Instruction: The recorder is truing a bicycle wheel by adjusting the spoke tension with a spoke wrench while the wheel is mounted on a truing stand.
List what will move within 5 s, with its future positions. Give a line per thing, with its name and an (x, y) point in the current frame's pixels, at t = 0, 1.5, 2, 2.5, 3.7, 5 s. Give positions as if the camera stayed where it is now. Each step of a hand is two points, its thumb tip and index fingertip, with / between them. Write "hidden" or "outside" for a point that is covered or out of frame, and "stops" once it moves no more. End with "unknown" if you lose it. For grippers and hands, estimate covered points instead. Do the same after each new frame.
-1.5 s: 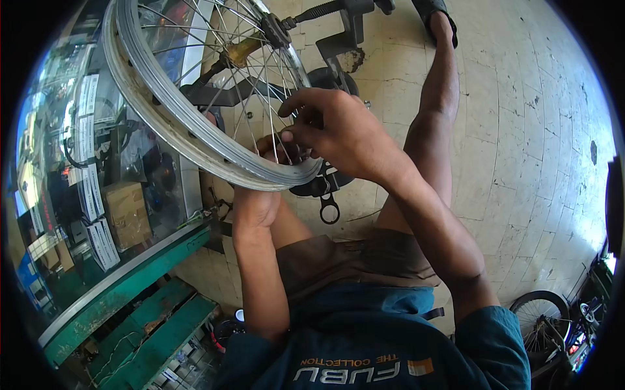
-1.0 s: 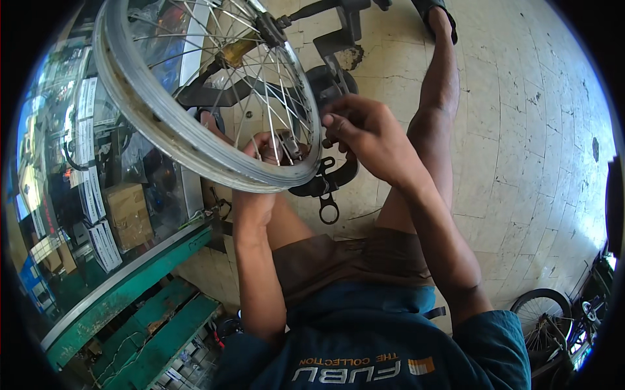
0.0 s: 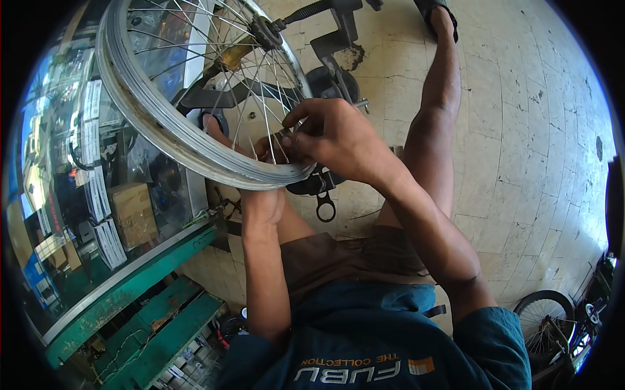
silver spoked bicycle wheel: (213, 73) (214, 72) (204, 69) (197, 60) (188, 50) (193, 49)
round silver spoke wrench: (284, 146) (286, 147) (231, 130) (221, 119) (182, 116) (159, 87)
left hand: (280, 150)/(237, 121) (277, 146)/(261, 124) (222, 149)/(215, 114) (196, 174)/(184, 144) (156, 160)/(158, 130) (150, 82)/(144, 66)
right hand: (297, 146)/(294, 135) (299, 138)/(281, 130) (262, 149)/(253, 131) (245, 137)/(220, 109) (211, 120)/(184, 104) (177, 99)/(152, 56)

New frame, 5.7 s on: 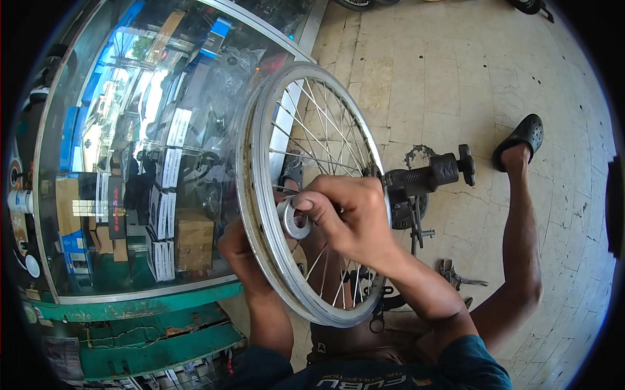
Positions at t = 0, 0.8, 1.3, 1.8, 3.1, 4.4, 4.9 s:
round silver spoke wrench: (296, 218) (296, 224) (295, 217) (299, 233) (294, 242) stops
left hand: (282, 225)/(271, 196) (289, 239)/(275, 214) (269, 230)/(274, 214) (248, 241)/(266, 225) (243, 247)/(247, 236) (245, 246)/(250, 233) (245, 253)/(248, 241)
right hand: (294, 208)/(300, 198) (288, 228)/(293, 200) (288, 224)/(296, 196) (299, 245)/(298, 205) (293, 260)/(297, 228) (297, 249)/(306, 208) (296, 256)/(297, 209)

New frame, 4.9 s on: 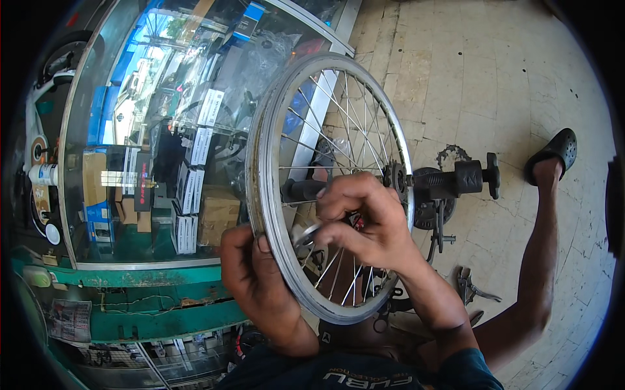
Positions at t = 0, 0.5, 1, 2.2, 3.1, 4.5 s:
left hand: (256, 240)/(262, 228) (259, 237)/(263, 223) (261, 239)/(265, 225) (260, 244)/(262, 234) (257, 252)/(268, 236) (257, 252)/(270, 242)
right hand: (307, 248)/(314, 202) (309, 254)/(320, 218) (305, 247)/(314, 227) (316, 244)/(327, 224) (313, 256)/(324, 235) (315, 262)/(321, 234)

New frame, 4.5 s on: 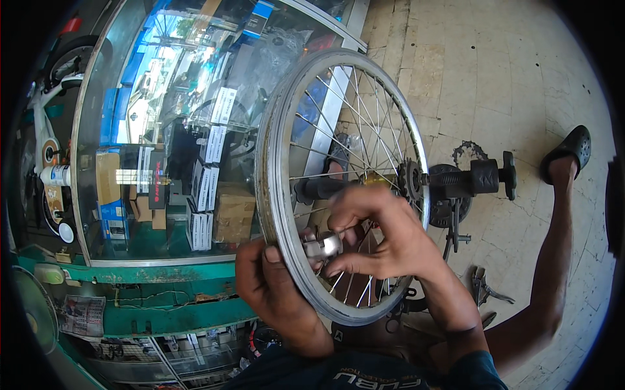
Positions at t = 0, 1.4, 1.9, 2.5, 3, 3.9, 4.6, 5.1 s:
silver spoked bicycle wheel: (344, 185) (344, 194) (337, 214) (343, 210) (348, 201) stops
round silver spoke wrench: (323, 247) (378, 199) (421, 173) (387, 182) (379, 184) hidden hidden hidden
thin dark wheel spoke: hidden hidden hidden (345, 219) (356, 205) (355, 195) (337, 199) (354, 193)
left hand: (267, 253)/(281, 242) (280, 237)/(294, 219) (284, 248)/(307, 214) (313, 235)/(335, 206) (324, 209)/(332, 174) (335, 180)/(337, 155) (297, 184)/(338, 191) (279, 216)/(307, 206)
right hand: (327, 263)/(333, 235) (367, 206)/(359, 182) (440, 190)/(387, 84) (372, 204)/(366, 202) (341, 207)/(343, 203) (381, 213)/(386, 206) (381, 191)/(387, 188) (384, 195)/(386, 190)

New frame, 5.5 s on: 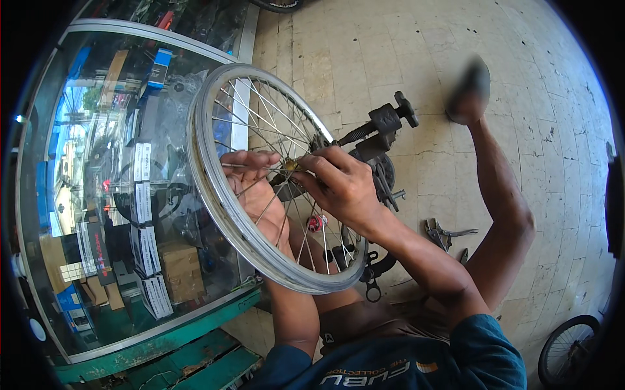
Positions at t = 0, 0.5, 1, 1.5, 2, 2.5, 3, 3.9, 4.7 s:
silver spoked bicycle wheel: (279, 177) (283, 177) (285, 175) (289, 169) (290, 169) (295, 175) (295, 179) (312, 178) (312, 178)
thin dark wheel spoke: (262, 178) (271, 186) (309, 163) hidden hidden hidden (411, 279) stops
left hand: (224, 186)/(242, 150) (232, 170)/(252, 151) (255, 171)/(268, 161) (292, 225)/(314, 205) (284, 224)/(299, 197) (278, 209)/(304, 181) (228, 203)/(222, 181) (271, 311)/(273, 297) (296, 247)/(294, 244)
right hand: (305, 173)/(304, 162) (303, 167)/(300, 159) (331, 168)/(328, 157) (421, 234)/(419, 227) (415, 241)/(414, 238) (416, 246)/(417, 244) (423, 231)/(425, 231) (393, 314)/(405, 280) (339, 290)/(340, 281)

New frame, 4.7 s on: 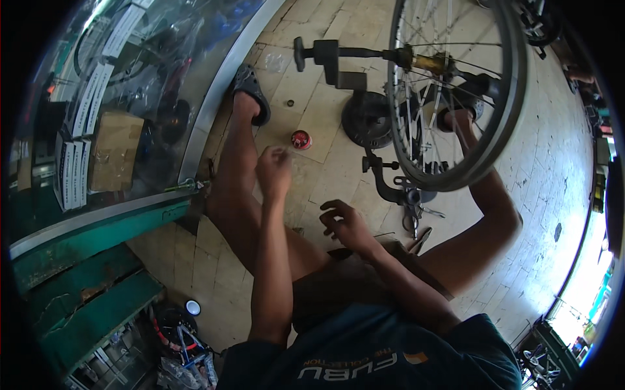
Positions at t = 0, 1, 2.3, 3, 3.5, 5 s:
small red lidded container: (301, 139) (319, 144) stops
thin dark wheel spoke: (383, 235) hidden hidden hidden (365, 240) (498, 258)
left hand: (287, 155)/(282, 151) (321, 134)/(314, 145) (313, 141)/(312, 142) (309, 151)/(312, 150) (314, 137)/(317, 135) (407, 245)/(415, 236)
right hand: (326, 220)/(324, 211) (327, 151)/(327, 140) (337, 154)/(336, 149) (330, 171)/(327, 169) (379, 243)/(381, 245) (442, 248)/(432, 243)

